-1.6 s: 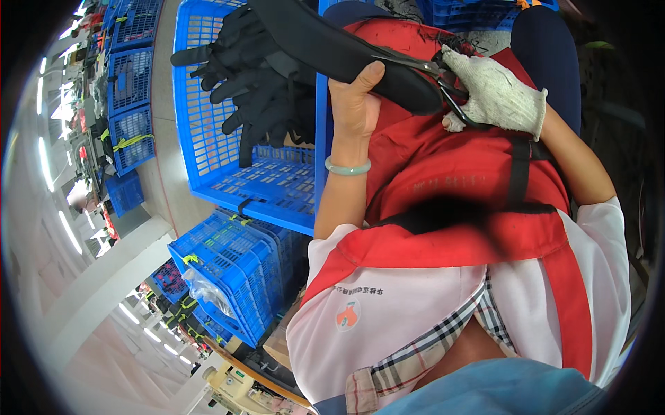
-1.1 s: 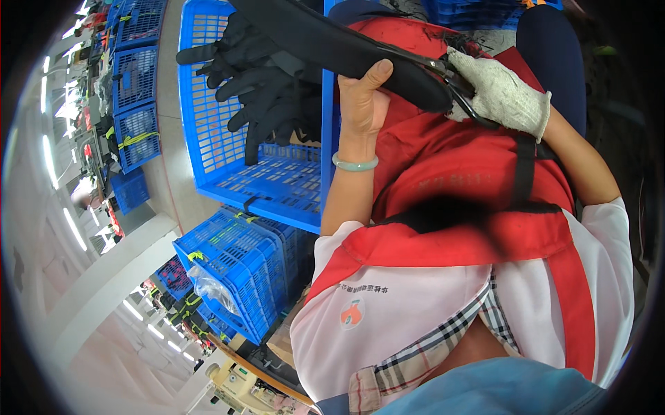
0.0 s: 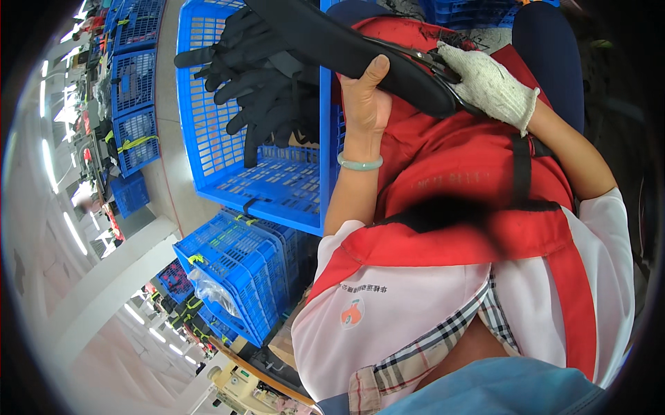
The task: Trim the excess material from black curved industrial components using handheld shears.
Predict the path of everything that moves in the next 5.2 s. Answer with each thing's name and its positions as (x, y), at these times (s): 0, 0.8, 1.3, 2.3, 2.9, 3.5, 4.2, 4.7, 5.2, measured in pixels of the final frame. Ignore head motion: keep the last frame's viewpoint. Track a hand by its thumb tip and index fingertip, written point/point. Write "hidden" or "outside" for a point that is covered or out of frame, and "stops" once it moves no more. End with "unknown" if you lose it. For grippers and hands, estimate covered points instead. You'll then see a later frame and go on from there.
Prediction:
black-handled metal shears: (429, 61) (425, 59) (448, 43) (456, 73) (464, 73) (427, 63) (429, 59) (424, 55) (416, 53)
black curved padded strap: (327, 44) (336, 43) (307, 51) (298, 49) (326, 75) (355, 63) (364, 65) (372, 65) (375, 70)
left hand: (384, 60)/(367, 40) (395, 64)/(384, 45) (372, 56)/(361, 41) (398, 75)/(376, 48) (316, 68)/(315, 54) (375, 71)/(357, 50) (366, 61)/(353, 43) (376, 63)/(360, 46) (368, 61)/(348, 45)
right hand: (439, 80)/(440, 59) (433, 80)/(433, 60) (448, 71)/(438, 62) (465, 102)/(478, 93) (473, 100)/(460, 76) (455, 89)/(444, 61) (459, 83)/(440, 47) (443, 73)/(435, 51) (439, 71)/(426, 41)

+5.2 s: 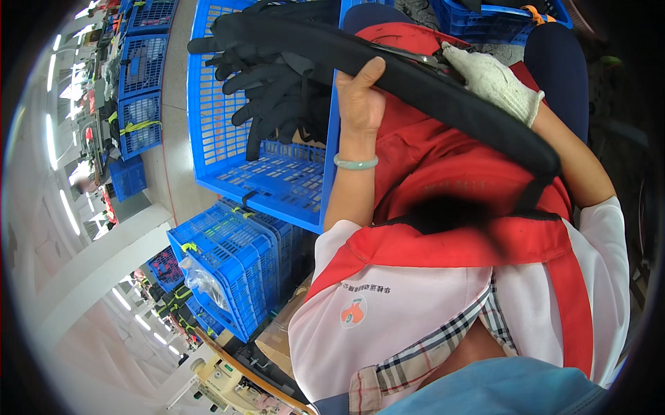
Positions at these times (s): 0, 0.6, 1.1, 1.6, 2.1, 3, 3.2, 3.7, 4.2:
black-handled metal shears: (430, 61) (424, 61) (423, 60) (414, 53) (425, 55) (410, 52) (409, 51) (407, 48) (477, 20)
black curved padded strap: (391, 73) (393, 74) (398, 80) (398, 75) (403, 79) (405, 83) (401, 83) (412, 82) (408, 16)
left hand: (384, 64)/(366, 46) (366, 57)/(354, 42) (377, 62)/(362, 46) (367, 58)/(359, 43) (374, 60)/(361, 46) (353, 54)/(349, 42) (355, 55)/(347, 42) (367, 55)/(357, 42) (289, 45)/(310, 28)
right hand: (451, 80)/(441, 51) (442, 78)/(438, 56) (437, 80)/(436, 57) (439, 79)/(429, 46) (457, 88)/(439, 44) (435, 75)/(424, 43) (436, 78)/(420, 39) (426, 66)/(423, 47) (451, 4)/(449, 10)

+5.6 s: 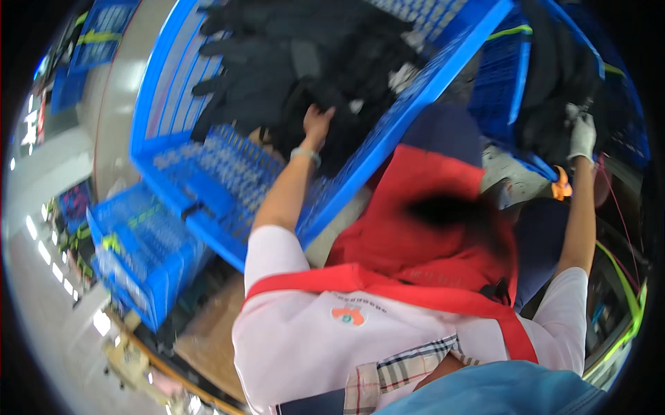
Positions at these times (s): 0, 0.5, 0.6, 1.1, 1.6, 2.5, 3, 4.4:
black-handled metal shears: (584, 107) (572, 99) (571, 109) (567, 153) (509, 242) (481, 230) (486, 229) (530, 264)
black curved padded strap: (322, 93) (306, 94) (300, 100) (374, 171) (456, 210) (442, 210) (448, 211) (501, 314)
left hand: (346, 99)/(339, 93) (307, 101)/(327, 88) (286, 111)/(320, 103) (369, 168)/(387, 135) (453, 229)/(463, 195) (455, 249)/(470, 226) (458, 258)/(475, 237) (517, 316)/(533, 295)
right hand: (594, 120)/(594, 119) (567, 112)/(570, 112) (556, 114)/(562, 111) (555, 163)/(551, 160) (471, 275)/(484, 255) (460, 263)/(496, 224) (463, 266)/(490, 235) (496, 290)/(532, 267)

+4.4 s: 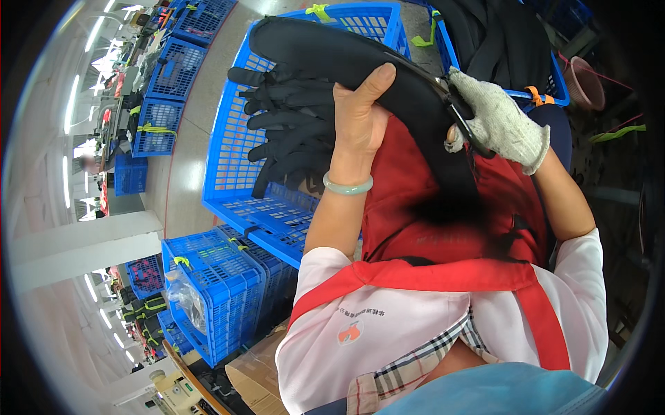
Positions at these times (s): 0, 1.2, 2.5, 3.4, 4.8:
black-handled metal shears: (443, 89) (450, 75) (455, 129) (445, 135) (479, 137)
black curved padded strap: (397, 85) (415, 85) (408, 171) (408, 177) (420, 193)
left hand: (388, 68)/(376, 54) (413, 68)/(404, 52) (402, 95)/(403, 96) (396, 96)/(397, 97) (447, 118)/(446, 115)
right hand: (444, 124)/(457, 96) (454, 110)/(459, 91) (451, 167)/(464, 136) (439, 171)/(456, 134) (480, 167)/(485, 155)

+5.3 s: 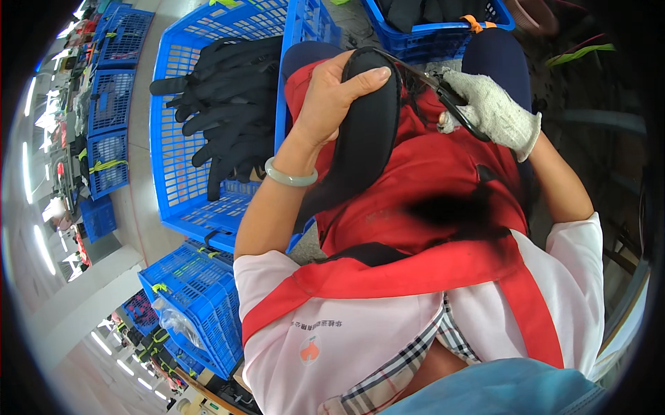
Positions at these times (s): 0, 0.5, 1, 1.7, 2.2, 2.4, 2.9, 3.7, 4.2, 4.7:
black-handled metal shears: (434, 83) (458, 93) (506, 146) (538, 172) (529, 181) (527, 177) (520, 166) (514, 157) (532, 187) (524, 159)
black curved padded strap: (359, 161) (385, 157) (434, 127) (461, 144) (461, 144) (454, 140) (446, 133) (440, 133) (453, 156) (438, 154)
left hand: (383, 73)/(384, 70) (423, 94)/(428, 83) (494, 115)/(497, 116) (536, 146)/(538, 145) (522, 152)/(525, 153) (519, 147)/(522, 147) (510, 138)/(513, 135) (504, 134)/(505, 132) (514, 148)/(512, 144) (506, 146)/(504, 145)
right hand: (437, 112)/(449, 100) (472, 135)/(473, 120) (492, 167)/(498, 159) (519, 192)/(527, 177) (508, 206)/(517, 188) (507, 203)/(515, 185) (504, 186)/(512, 179) (500, 178)/(509, 171) (525, 196)/(520, 189) (524, 189)/(535, 159)

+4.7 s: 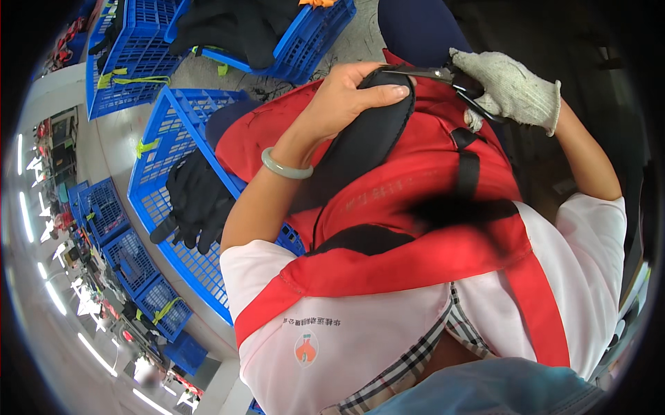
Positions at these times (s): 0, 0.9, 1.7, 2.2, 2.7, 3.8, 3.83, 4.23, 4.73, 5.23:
black-handled metal shears: (443, 75) (447, 56) (428, 49) (425, 49) (426, 45) (323, 69) (325, 79) (318, 101) (310, 101) (313, 110)
black curved padded strap: (351, 156) (348, 161) (342, 166) (340, 168) (345, 168) (181, 121) (182, 124) (180, 127) (184, 128) (194, 135)
left hand: (402, 91)/(405, 87) (412, 99)/(416, 91) (416, 107)/(416, 94) (408, 107)/(408, 94) (415, 110)/(413, 96) (254, 115)/(232, 101) (252, 118)/(230, 103) (255, 118)/(233, 100) (262, 124)/(239, 108) (255, 135)/(235, 122)
right hand: (466, 101)/(453, 63) (468, 70)/(459, 42) (459, 58)/(443, 32) (467, 69)/(457, 30) (469, 64)/(459, 25) (333, 98)/(337, 93) (336, 99)/(343, 99) (349, 154)/(334, 100) (334, 124)/(346, 116) (336, 149)/(332, 109)

